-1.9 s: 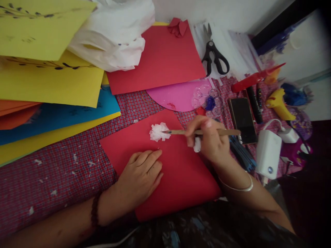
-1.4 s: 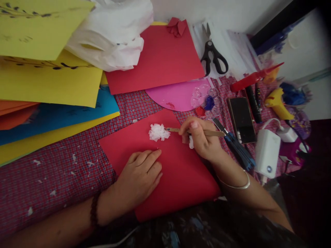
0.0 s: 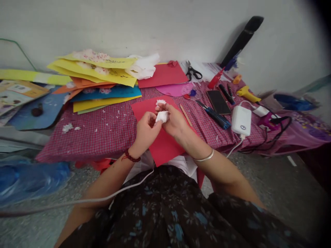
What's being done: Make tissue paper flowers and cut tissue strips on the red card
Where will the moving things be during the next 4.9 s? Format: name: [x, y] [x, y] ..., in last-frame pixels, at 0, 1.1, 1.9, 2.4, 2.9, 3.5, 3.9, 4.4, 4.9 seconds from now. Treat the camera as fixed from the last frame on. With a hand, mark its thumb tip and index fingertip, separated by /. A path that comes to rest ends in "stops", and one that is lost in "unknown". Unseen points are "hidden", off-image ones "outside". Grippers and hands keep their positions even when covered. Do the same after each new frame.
white tissue sheet: [162, 116] [152, 123] [162, 124] [157, 133] [158, 130] [165, 146] [165, 151] [171, 140] [175, 143]
left hand: [163, 122]/[157, 120] [144, 122]/[135, 121] [155, 111]/[151, 112] [149, 122]/[148, 118] [150, 119]/[155, 119] [164, 126]/[150, 139] [167, 138]/[154, 149] [152, 129]/[145, 117] [166, 135]/[163, 138]
right hand: [162, 103]/[161, 105] [150, 122]/[152, 118] [163, 112]/[163, 117] [174, 119]/[170, 127] [180, 121]/[176, 129] [171, 128]/[175, 135] [172, 132]/[177, 136] [189, 124]/[186, 133] [215, 127]/[207, 127]

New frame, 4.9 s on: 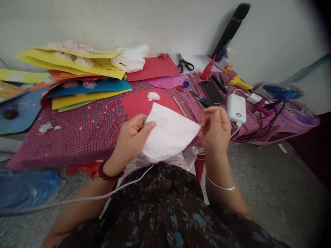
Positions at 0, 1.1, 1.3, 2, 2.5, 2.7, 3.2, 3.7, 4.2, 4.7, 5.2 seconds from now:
white tissue sheet: [168, 132] [147, 142] [151, 150] [150, 135] [149, 138] [143, 143] [149, 145] [145, 140] [150, 138] [149, 137] [147, 146]
left hand: [157, 123]/[155, 128] [134, 123]/[135, 130] [152, 130]/[152, 133] [134, 120]/[131, 123] unknown
right hand: [210, 109]/[201, 112] [182, 119]/[182, 120] [148, 141]/[155, 135] [164, 119]/[167, 129] [174, 122]/[173, 134] [184, 120]/[180, 122] [157, 124]/[165, 132] [166, 122]/[166, 132] [168, 120]/[170, 129] [160, 134]/[156, 131] [151, 136]/[154, 134]

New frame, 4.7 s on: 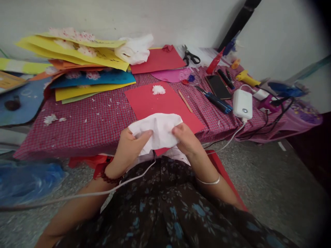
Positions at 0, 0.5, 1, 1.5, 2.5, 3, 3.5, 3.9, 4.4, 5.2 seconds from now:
white tissue sheet: [156, 131] [154, 139] [140, 133] [150, 131] [152, 126] [156, 121] [157, 123] [150, 127] [149, 145] [150, 130]
left hand: [155, 130]/[152, 128] [147, 128]/[148, 127] [133, 122]/[139, 121] [152, 127]/[148, 138] [150, 117]/[154, 118] [163, 123]/[159, 135] [159, 119]/[161, 126] [137, 112]/[139, 119] [151, 124]/[151, 131] [155, 122]/[148, 139]
right hand: [169, 127]/[162, 124] [159, 130]/[161, 128] [145, 123]/[149, 127] [150, 121]/[152, 134] [160, 114]/[159, 129] [159, 114]/[160, 130] [161, 109]/[161, 125] [163, 111]/[160, 125] [149, 123]/[153, 129] [155, 112]/[158, 130]

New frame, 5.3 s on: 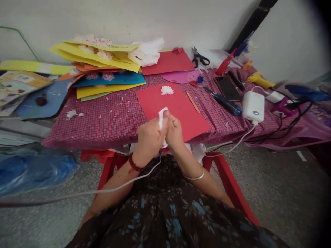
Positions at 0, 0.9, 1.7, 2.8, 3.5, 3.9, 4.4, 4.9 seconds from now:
white tissue sheet: [162, 124] [157, 125] [160, 124] [158, 131] [157, 132] [161, 130] [161, 130] [148, 124]
left hand: [166, 117]/[159, 131] [155, 106]/[153, 119] [157, 106]/[155, 120] unknown
right hand: [164, 108]/[166, 127] [167, 106]/[164, 121] [167, 107]/[166, 123] [162, 116]/[160, 122] [160, 115]/[163, 131] [160, 113]/[165, 129] [165, 114]/[165, 130] [166, 127]/[155, 132]

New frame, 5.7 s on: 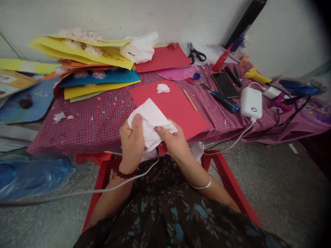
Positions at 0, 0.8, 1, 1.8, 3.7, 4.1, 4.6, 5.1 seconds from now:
white tissue sheet: [151, 124] [148, 147] [148, 152] [156, 138] [168, 124] [170, 124] [162, 148] [158, 150]
right hand: [157, 126]/[158, 124] [166, 129]/[165, 114] [146, 144]/[146, 136] [169, 117]/[172, 125] [195, 171]/[199, 169] [174, 127]/[172, 134] [170, 123]/[171, 135] [160, 132]/[166, 139]

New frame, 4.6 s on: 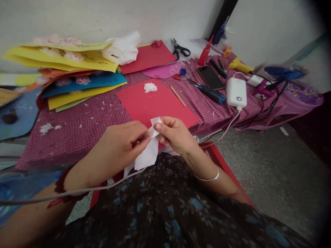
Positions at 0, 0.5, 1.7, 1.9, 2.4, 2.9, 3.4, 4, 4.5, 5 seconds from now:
white tissue sheet: [149, 146] [145, 149] [149, 154] [151, 151] [153, 150] [153, 150] [152, 150] [151, 151] stops
left hand: [148, 138]/[145, 145] [147, 144]/[142, 149] [150, 141]/[147, 139] [152, 142]/[149, 141] [156, 144]/[153, 143] [155, 144]/[151, 144] [154, 144]/[153, 143] [154, 142]/[152, 143] [155, 143]/[150, 144] [154, 144]/[152, 146]
right hand: [151, 121]/[158, 132] [143, 131]/[154, 137] [147, 129]/[152, 137] [147, 138]/[151, 138] [151, 140]/[154, 139] [150, 141]/[154, 139] [151, 139]/[155, 138] [150, 138]/[154, 137] [150, 139]/[156, 137] [151, 144]/[154, 141]

